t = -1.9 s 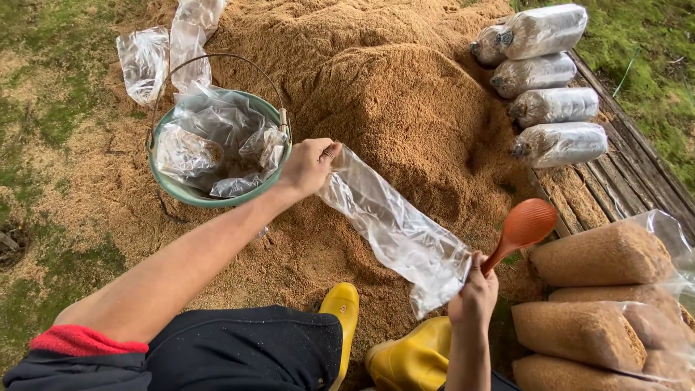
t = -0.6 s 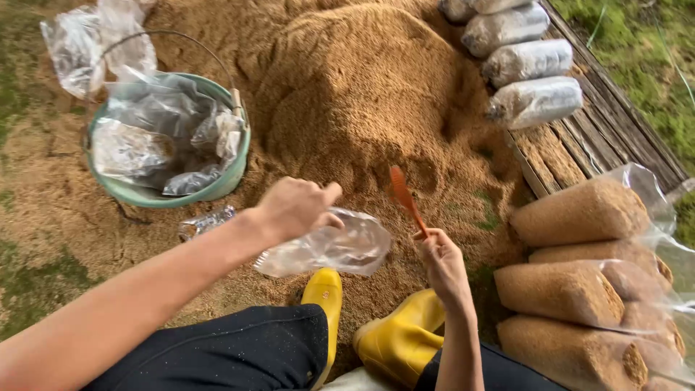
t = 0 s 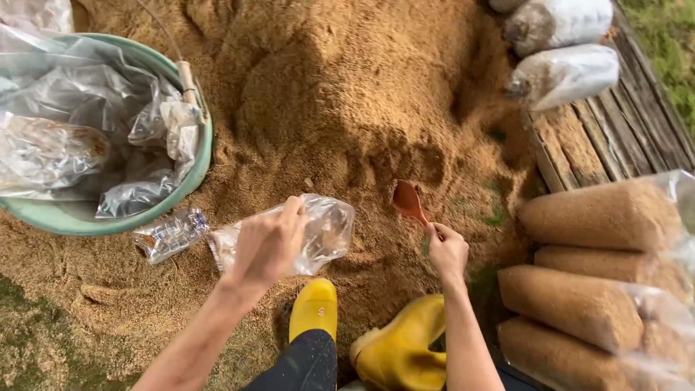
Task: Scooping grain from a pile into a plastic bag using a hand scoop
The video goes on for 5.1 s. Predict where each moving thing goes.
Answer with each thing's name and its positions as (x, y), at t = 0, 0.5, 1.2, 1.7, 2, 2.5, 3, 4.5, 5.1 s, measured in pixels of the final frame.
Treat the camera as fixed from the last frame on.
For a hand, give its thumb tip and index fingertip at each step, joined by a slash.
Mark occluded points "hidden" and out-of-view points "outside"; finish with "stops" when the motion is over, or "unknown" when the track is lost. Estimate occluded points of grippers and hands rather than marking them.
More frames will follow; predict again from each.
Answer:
long clear plastic bag: (307, 235) (317, 229) (330, 225) (339, 226) (335, 241) (335, 231) (333, 232) (303, 225) (248, 223)
orange plastic scoop: (414, 207) (389, 193) (368, 205) (457, 166) (498, 185) (459, 191) (392, 207) (408, 227) (354, 207)
left hand: (303, 217)/(301, 214) (308, 213)/(316, 208) (321, 220)/(330, 210) (311, 253)/(323, 225) (320, 263)/(316, 262) (318, 240)/(320, 248) (320, 247)/(320, 247) (295, 260)/(292, 261) (241, 284)/(235, 286)
right hand: (428, 230)/(426, 227) (410, 208)/(408, 210) (413, 234)/(404, 227) (464, 195)/(460, 186) (506, 209)/(498, 208) (483, 213)/(478, 208) (438, 239)/(425, 227) (438, 245)/(436, 246) (368, 213)/(369, 217)

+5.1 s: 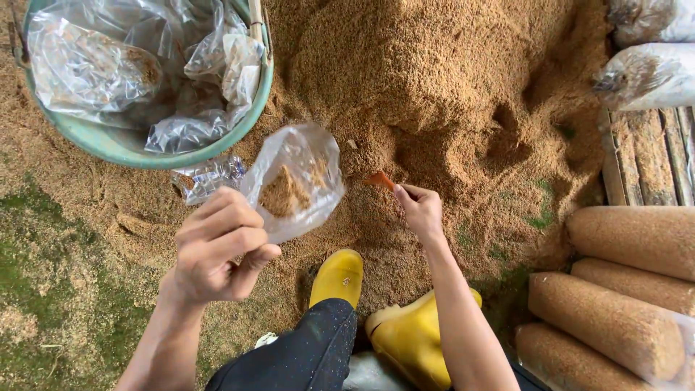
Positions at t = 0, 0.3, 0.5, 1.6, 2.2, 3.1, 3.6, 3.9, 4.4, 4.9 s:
long clear plastic bag: (291, 182) (320, 205) (322, 206) (321, 206) (331, 204) (328, 202) (332, 199) (331, 201) (331, 202) (336, 205)
orange plastic scoop: (381, 180) (409, 178) (402, 196) (433, 218) (553, 187) (551, 159) (513, 143) (475, 154) (448, 157) (474, 191)
left hand: (280, 248)/(267, 248) (315, 232)/(297, 235) (323, 225)/(303, 229) (309, 232)/(295, 231) (313, 232)/(306, 228) (312, 232)/(303, 232) (317, 231)/(311, 229) (317, 232)/(306, 233) (319, 233)/(309, 235) (327, 238)/(316, 239)
right hand: (395, 189)/(394, 193) (433, 194)/(434, 193) (434, 210)/(433, 206) (461, 250)/(460, 233) (526, 224)/(544, 206) (531, 193)/(542, 176) (507, 179)/(504, 166) (486, 194)/(485, 173) (467, 193)/(460, 177) (483, 230)/(480, 215)

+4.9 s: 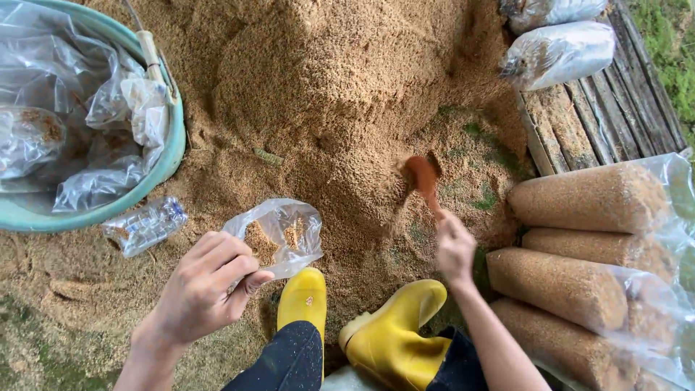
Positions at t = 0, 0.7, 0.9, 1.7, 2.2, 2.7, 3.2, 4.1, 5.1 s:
long clear plastic bag: (274, 237) (292, 246) (291, 236) (290, 252) (292, 246) (292, 248) (298, 239) (302, 227) (306, 235)
orange plastic scoop: (426, 185) (411, 205) (373, 231) (402, 220) (411, 217) (359, 217) (405, 194) (338, 217) (408, 211)
left hand: (270, 273)/(258, 276) (299, 264)/(281, 264) (307, 253)/(289, 253) (283, 271)/(271, 270) (299, 263)/(289, 262) (295, 267)/(284, 267) (278, 265)/(284, 268) (294, 260)/(306, 260) (304, 277)/(307, 277)
right hand: (440, 221)/(435, 207) (436, 220)/(431, 216) (408, 250)/(402, 245) (407, 227)/(404, 226) (425, 224)/(424, 221) (405, 245)/(401, 241) (419, 218)/(412, 212) (389, 251)/(382, 245) (435, 223)/(433, 224)

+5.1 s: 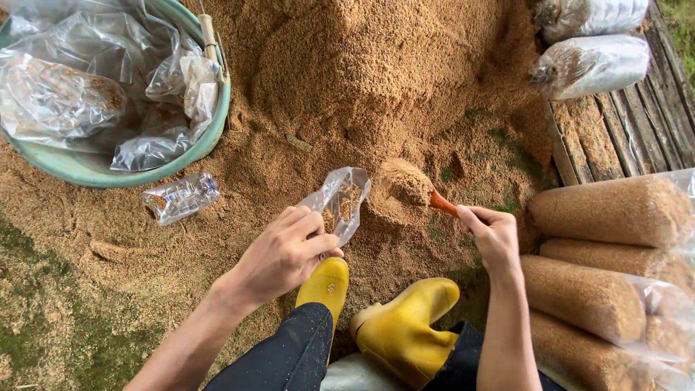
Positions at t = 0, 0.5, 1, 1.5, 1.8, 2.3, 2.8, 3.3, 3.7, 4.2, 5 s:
long clear plastic bag: (337, 205) (334, 203) (331, 210) (332, 211) (331, 212) (325, 206) (332, 218) (378, 236) (378, 229) (343, 183) (362, 181)
orange plastic scoop: (432, 198) (343, 221) (441, 205) (425, 189) (416, 200) (410, 182) (403, 223) (448, 205) (421, 221) (426, 171) (454, 165)
left hand: (333, 244)/(335, 246) (334, 242)/(345, 247) (323, 247)/(330, 250) (327, 252)/(327, 256) (326, 252)/(334, 256) (317, 248)/(326, 246) (314, 255)/(315, 258) (362, 251)/(358, 249) (370, 243)/(370, 241) (350, 226)/(343, 231) (364, 231)/(359, 234)
right hand: (458, 210)/(456, 212) (383, 238)/(369, 233) (468, 227)/(470, 224) (453, 213)/(449, 205) (457, 228)/(453, 218) (455, 218)/(453, 211) (422, 233)/(422, 234) (475, 223)/(474, 224) (460, 250)/(461, 242) (444, 189)/(439, 193) (486, 183)/(482, 185)

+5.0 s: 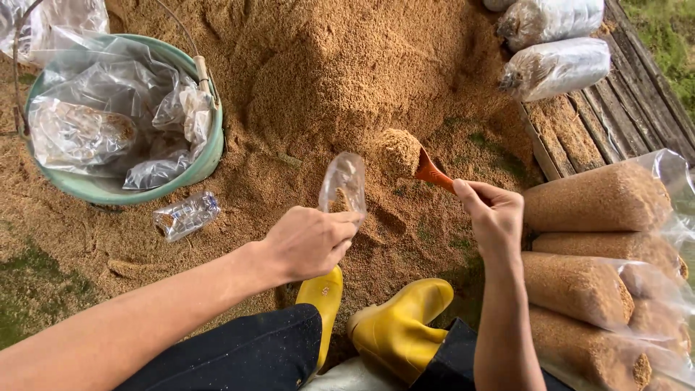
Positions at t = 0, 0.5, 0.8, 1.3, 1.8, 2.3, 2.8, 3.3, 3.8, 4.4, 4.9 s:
long clear plastic bag: (342, 190) (346, 195) (335, 192) (336, 203) (336, 207) (330, 200) (326, 203) (325, 208) (325, 201) stops
orange plastic scoop: (426, 169) (389, 182) (429, 171) (407, 179) (382, 192) (420, 177) (392, 188) (366, 193) (418, 170) (403, 176) (356, 193)
left hand: (346, 235)/(344, 239) (349, 239)/(345, 240) (348, 237)/(323, 253) (346, 247)/(337, 252) (360, 243)/(340, 258) (344, 237)/(330, 252) (344, 237)/(328, 256) (345, 237)/(334, 253) stops
right hand: (456, 183)/(455, 185) (438, 205)/(436, 206) (446, 193)/(440, 188) (431, 189)/(426, 192) (420, 212)/(419, 205) (440, 199)/(438, 199) (415, 197)/(412, 199) (399, 216)/(396, 210) (435, 199)/(429, 195) (431, 187)/(424, 189) (404, 216)/(401, 210)

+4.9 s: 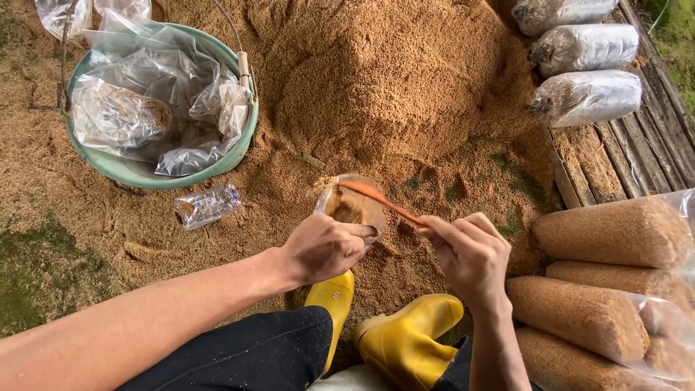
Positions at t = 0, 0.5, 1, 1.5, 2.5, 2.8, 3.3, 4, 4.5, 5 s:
long clear plastic bag: (350, 206) (346, 204) (345, 204) (348, 203) (333, 207) (297, 199) (288, 200) (281, 198) (285, 202) (277, 190)
orange plastic scoop: (380, 199) (414, 227) (421, 195) (358, 213) (377, 245) (391, 242) (398, 222) (410, 185) (312, 191) (378, 247)
left hand: (366, 242)/(350, 256) (364, 242)/(347, 256) (366, 243)/(346, 258) (379, 251)/(355, 255) (319, 251)/(323, 252) (313, 260)/(304, 258) (308, 235)/(312, 235) (315, 233)/(324, 223) (322, 233)/(328, 220) (324, 224)/(322, 224)
right hand: (426, 226)/(423, 220) (438, 234)/(443, 237) (450, 206)/(448, 213) (407, 222)/(394, 226) (405, 256)/(401, 252) (423, 254)/(421, 255) (426, 227)/(423, 232) (446, 194)/(446, 189) (360, 196)/(355, 197) (413, 247)/(411, 254)

